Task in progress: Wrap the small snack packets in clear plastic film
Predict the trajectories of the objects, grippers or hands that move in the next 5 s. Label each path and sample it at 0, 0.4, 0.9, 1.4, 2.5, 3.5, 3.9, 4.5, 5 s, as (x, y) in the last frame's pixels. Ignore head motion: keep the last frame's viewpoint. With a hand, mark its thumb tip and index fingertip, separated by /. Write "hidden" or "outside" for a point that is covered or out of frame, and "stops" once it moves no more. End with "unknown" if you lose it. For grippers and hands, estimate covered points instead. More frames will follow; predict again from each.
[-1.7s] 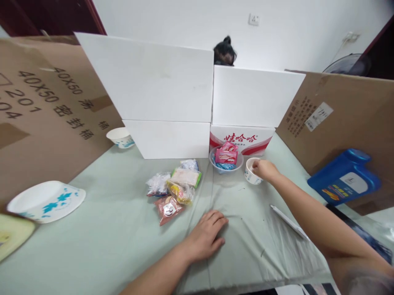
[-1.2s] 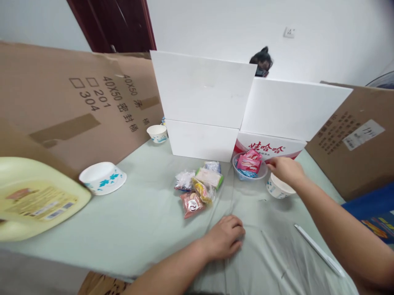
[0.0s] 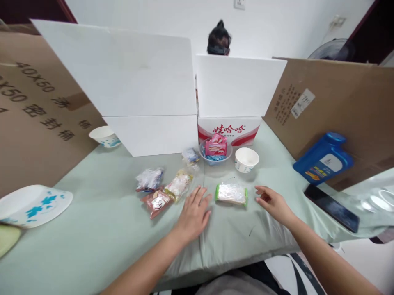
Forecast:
green-edged cracker packet: (231, 194) (233, 194) (232, 194) (227, 198) (233, 196) (224, 188) (226, 185) (221, 155) (211, 153)
clear plastic film sheet: (231, 193) (233, 193) (232, 192) (226, 199) (228, 211) (235, 212) (234, 207) (236, 208) (234, 213)
white utility knife: hidden (264, 196) (265, 197) (273, 200) stops
left hand: (205, 208)/(210, 196) (218, 207)/(228, 197) (219, 208)/(226, 197) (224, 208)/(225, 196) (210, 205)/(213, 206) (218, 230)/(224, 230) (222, 226)/(220, 228) (224, 230)/(221, 209) (216, 209)/(216, 201)
right hand: (257, 198)/(256, 190) (270, 202)/(264, 196) (271, 200)/(265, 197) (229, 208)/(224, 192) (245, 226)/(241, 227) (228, 193)/(224, 179) (228, 194)/(223, 179) (223, 161)/(221, 153) (217, 157)/(213, 149)

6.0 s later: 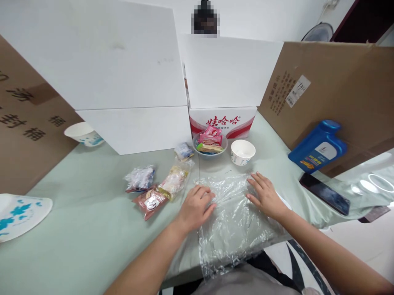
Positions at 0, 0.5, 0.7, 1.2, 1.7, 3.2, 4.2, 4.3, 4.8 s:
clear plastic film sheet: (231, 221) (231, 209) (233, 209) (234, 216) (232, 218) (233, 209) (231, 202) (231, 202) (226, 202)
left hand: (213, 205)/(214, 198) (215, 244)/(216, 231) (205, 267)/(218, 243) (210, 244)/(205, 240) (201, 203)/(205, 196) (224, 236)/(226, 209) (199, 199)/(201, 198) (199, 198)/(200, 196) (212, 208)/(211, 195)
right hand: (246, 196)/(246, 182) (270, 247)/(258, 216) (275, 244)/(264, 226) (276, 222)/(272, 227) (264, 204)/(264, 198) (249, 227)/(242, 202) (265, 195)/(262, 194) (262, 194)/(260, 192) (238, 223)/(233, 196)

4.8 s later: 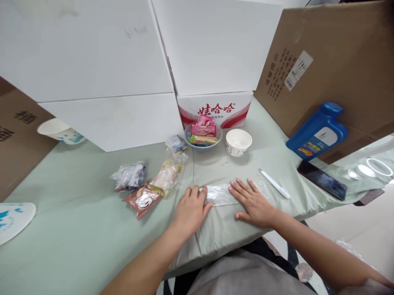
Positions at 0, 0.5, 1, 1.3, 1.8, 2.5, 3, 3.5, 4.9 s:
clear plastic film sheet: (223, 195) (232, 204) (235, 207) (236, 203) (235, 207) (231, 201) (231, 196) (227, 192) hidden
clear plastic film sheet: (169, 174) (169, 174) (169, 174) (169, 174) (169, 174) (169, 174) (169, 174) (169, 174) (172, 165)
left hand: (208, 202)/(206, 189) (214, 205)/(214, 195) (227, 240)/(241, 224) (224, 238)/(238, 213) (224, 240)/(239, 225) (225, 217)/(228, 219) (219, 215)/(228, 201) (222, 219)/(231, 210) (179, 182)/(176, 171)
right hand: (235, 215)/(229, 189) (268, 233)/(260, 216) (256, 227)/(248, 227) (232, 186)/(229, 181) (231, 194)/(225, 188) (236, 236)/(229, 217) (235, 192)/(234, 186) (231, 196)/(224, 191) unknown

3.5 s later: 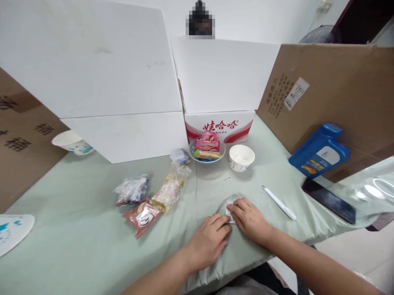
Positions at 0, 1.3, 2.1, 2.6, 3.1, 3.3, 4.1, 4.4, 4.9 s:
yellow snack packet: (169, 191) (171, 185) (209, 204) (203, 204) (219, 210) (218, 211) (214, 210) (219, 210) (223, 189)
clear plastic film sheet: (171, 188) (174, 180) (214, 204) (204, 203) (228, 208) (228, 208) (215, 204) (223, 236) (222, 222)
white utility knife: (279, 202) (279, 202) (267, 195) (211, 211) (256, 193) (254, 197) (285, 196) stops
left hand: (225, 241)/(234, 230) (181, 197)/(179, 186) (204, 207)/(209, 207) (205, 218)/(201, 189) (211, 212)/(216, 201) (205, 204)/(208, 196) (186, 199)/(187, 188) (209, 217)/(209, 215) (204, 228)/(199, 193)

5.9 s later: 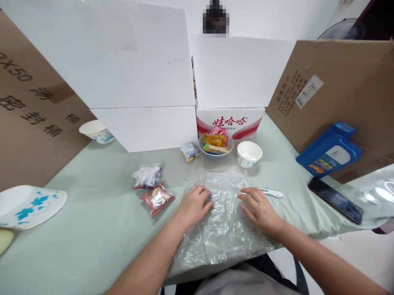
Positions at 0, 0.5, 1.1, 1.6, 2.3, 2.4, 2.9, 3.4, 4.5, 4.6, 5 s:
clear plastic film sheet: (223, 220) (220, 218) (226, 216) (222, 203) (216, 199) (217, 199) (227, 198) (223, 198) (233, 201) (233, 204) (233, 198)
left hand: (209, 200)/(210, 195) (212, 204)/(214, 192) (182, 269)/(196, 263) (188, 202)/(185, 200) (181, 193)/(178, 188) (188, 195)/(189, 193) (212, 212)/(214, 193) (212, 212)/(211, 191) (199, 222)/(203, 225) (201, 224)/(205, 221) (201, 209)/(201, 213)
right hand: (243, 207)/(237, 198) (257, 249)/(245, 216) (276, 247)/(265, 245) (260, 192)/(256, 197) (246, 184)/(246, 183) (246, 184)/(246, 182) (248, 183)/(247, 177) (235, 200)/(237, 181) (273, 211)/(265, 209) (272, 207)/(264, 206) (269, 197)/(263, 195)

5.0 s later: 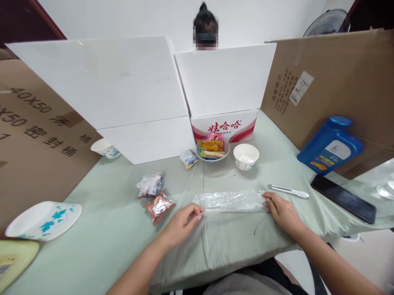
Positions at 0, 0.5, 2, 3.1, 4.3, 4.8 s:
clear plastic film sheet: (230, 202) (230, 202) (234, 207) (226, 193) (228, 200) (221, 197)
left hand: (199, 215)/(200, 218) (198, 194)/(197, 195) (229, 247)/(237, 228) (224, 221)/(225, 211) (213, 213)/(225, 204) (215, 207)/(221, 203)
right hand: (268, 199)/(262, 197) (261, 190)/(261, 187) (233, 193)/(228, 190) (232, 191)/(229, 190) (229, 193)/(229, 192) (221, 202)/(216, 190)

